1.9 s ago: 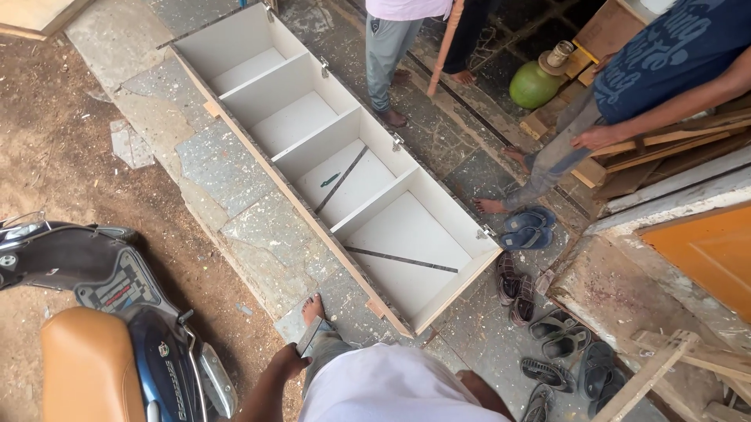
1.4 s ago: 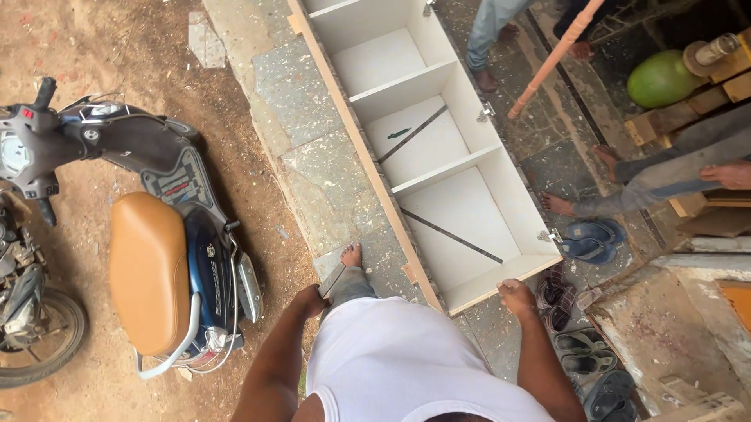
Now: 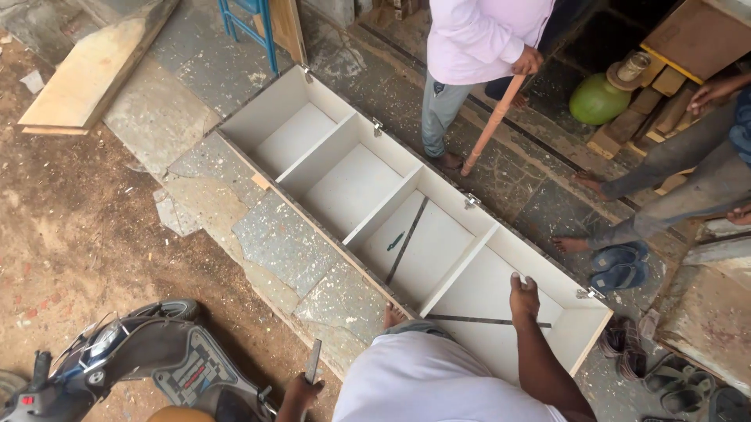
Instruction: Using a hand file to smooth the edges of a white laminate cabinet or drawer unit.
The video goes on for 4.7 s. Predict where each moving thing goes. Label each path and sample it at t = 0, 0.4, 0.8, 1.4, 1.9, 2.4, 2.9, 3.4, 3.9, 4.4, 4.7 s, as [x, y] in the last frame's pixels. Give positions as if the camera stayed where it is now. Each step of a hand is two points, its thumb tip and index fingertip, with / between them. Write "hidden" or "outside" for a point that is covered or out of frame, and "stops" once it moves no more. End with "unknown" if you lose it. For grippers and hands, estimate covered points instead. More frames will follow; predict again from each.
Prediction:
flat metal hand file: [312, 368] [306, 288] [296, 235] [288, 205] [307, 206] [307, 215] [320, 203] [322, 218] [296, 220] [298, 219] [295, 225]
left hand: [328, 377]/[314, 378] [319, 300]/[308, 302] [303, 250]/[294, 247] [279, 217]/[278, 209] [294, 219]/[296, 216] [296, 227]/[296, 224] [313, 219]/[317, 215] [307, 227]/[307, 224] [287, 233]/[284, 228] [288, 234]/[285, 230] [285, 241]/[281, 237]
right hand: [509, 271]/[523, 273] [542, 194]/[528, 183] [430, 314]/[435, 322] [387, 305]/[393, 312] [418, 328]/[418, 338] [419, 308]/[422, 317] [387, 349]/[392, 361] [391, 345]/[390, 354] [408, 288]/[408, 290] [427, 223]/[415, 199] [402, 289]/[411, 297]

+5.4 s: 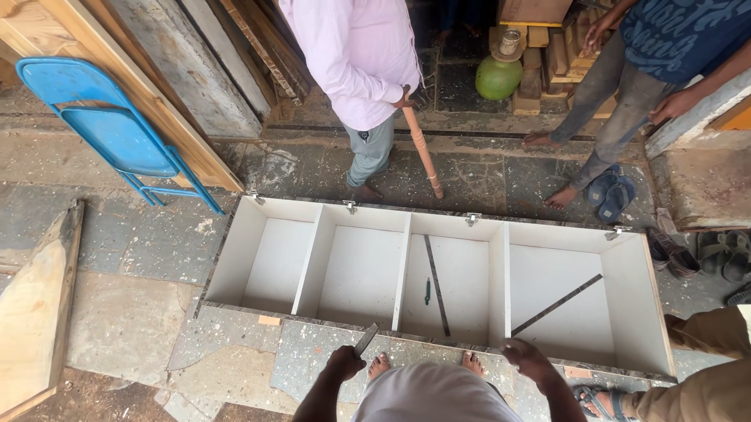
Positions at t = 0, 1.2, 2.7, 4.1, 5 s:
flat metal hand file: [363, 342] [359, 363] [360, 358] [359, 369] [351, 367]
left hand: [366, 365]/[356, 363] [362, 386]/[353, 384] [360, 382]/[351, 377] [365, 391]/[356, 389] [357, 389]/[348, 388]
right hand: [504, 345]/[503, 343] [722, 412]/[697, 421] [739, 411]/[718, 409] unknown

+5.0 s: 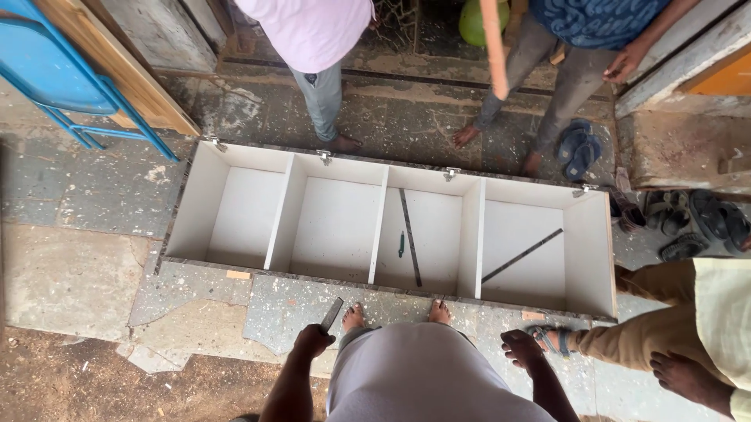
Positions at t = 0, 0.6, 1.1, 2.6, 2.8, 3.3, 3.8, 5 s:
flat metal hand file: [329, 319] [336, 316] [342, 313] stops

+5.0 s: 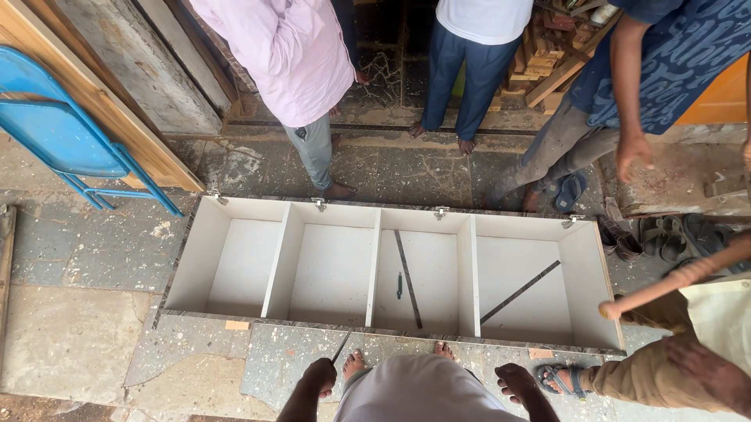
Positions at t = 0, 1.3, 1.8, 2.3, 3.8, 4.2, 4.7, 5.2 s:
flat metal hand file: [337, 352] [341, 353] [346, 355] [354, 363] [373, 343] [342, 322] [348, 268] [377, 281]
left hand: [334, 370]/[333, 374] [335, 387]/[335, 380] [337, 392]/[334, 387] [352, 389]/[345, 387] [375, 350]/[360, 368] [347, 332]/[334, 341] [353, 260]/[357, 262] [348, 261]/[356, 257]
right hand: [496, 368]/[497, 374] [490, 372]/[491, 377] [474, 368]/[473, 370] [472, 378]/[468, 377] [505, 367]/[509, 368] [472, 358]/[474, 360] [441, 306]/[443, 299] [408, 314]/[411, 296]

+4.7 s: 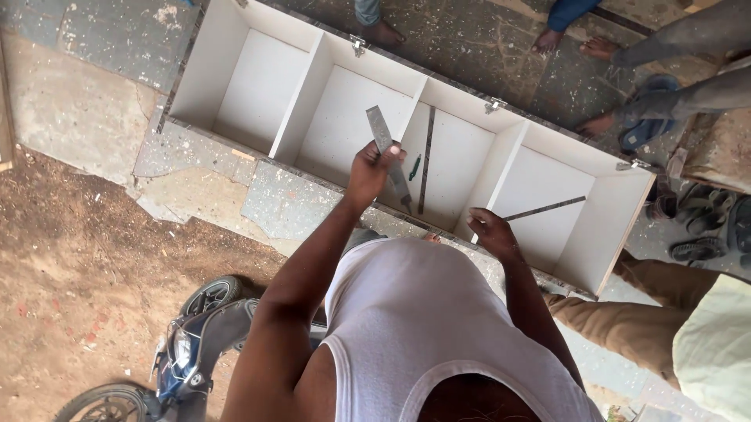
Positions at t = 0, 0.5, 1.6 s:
flat metal hand file: [388, 156] [417, 182] [536, 189]
left hand: [397, 149]/[400, 151] [393, 152]/[403, 148] [393, 189]/[384, 158]
right hand: [467, 221]/[471, 212] [437, 226]/[446, 208] [509, 239]/[505, 219]

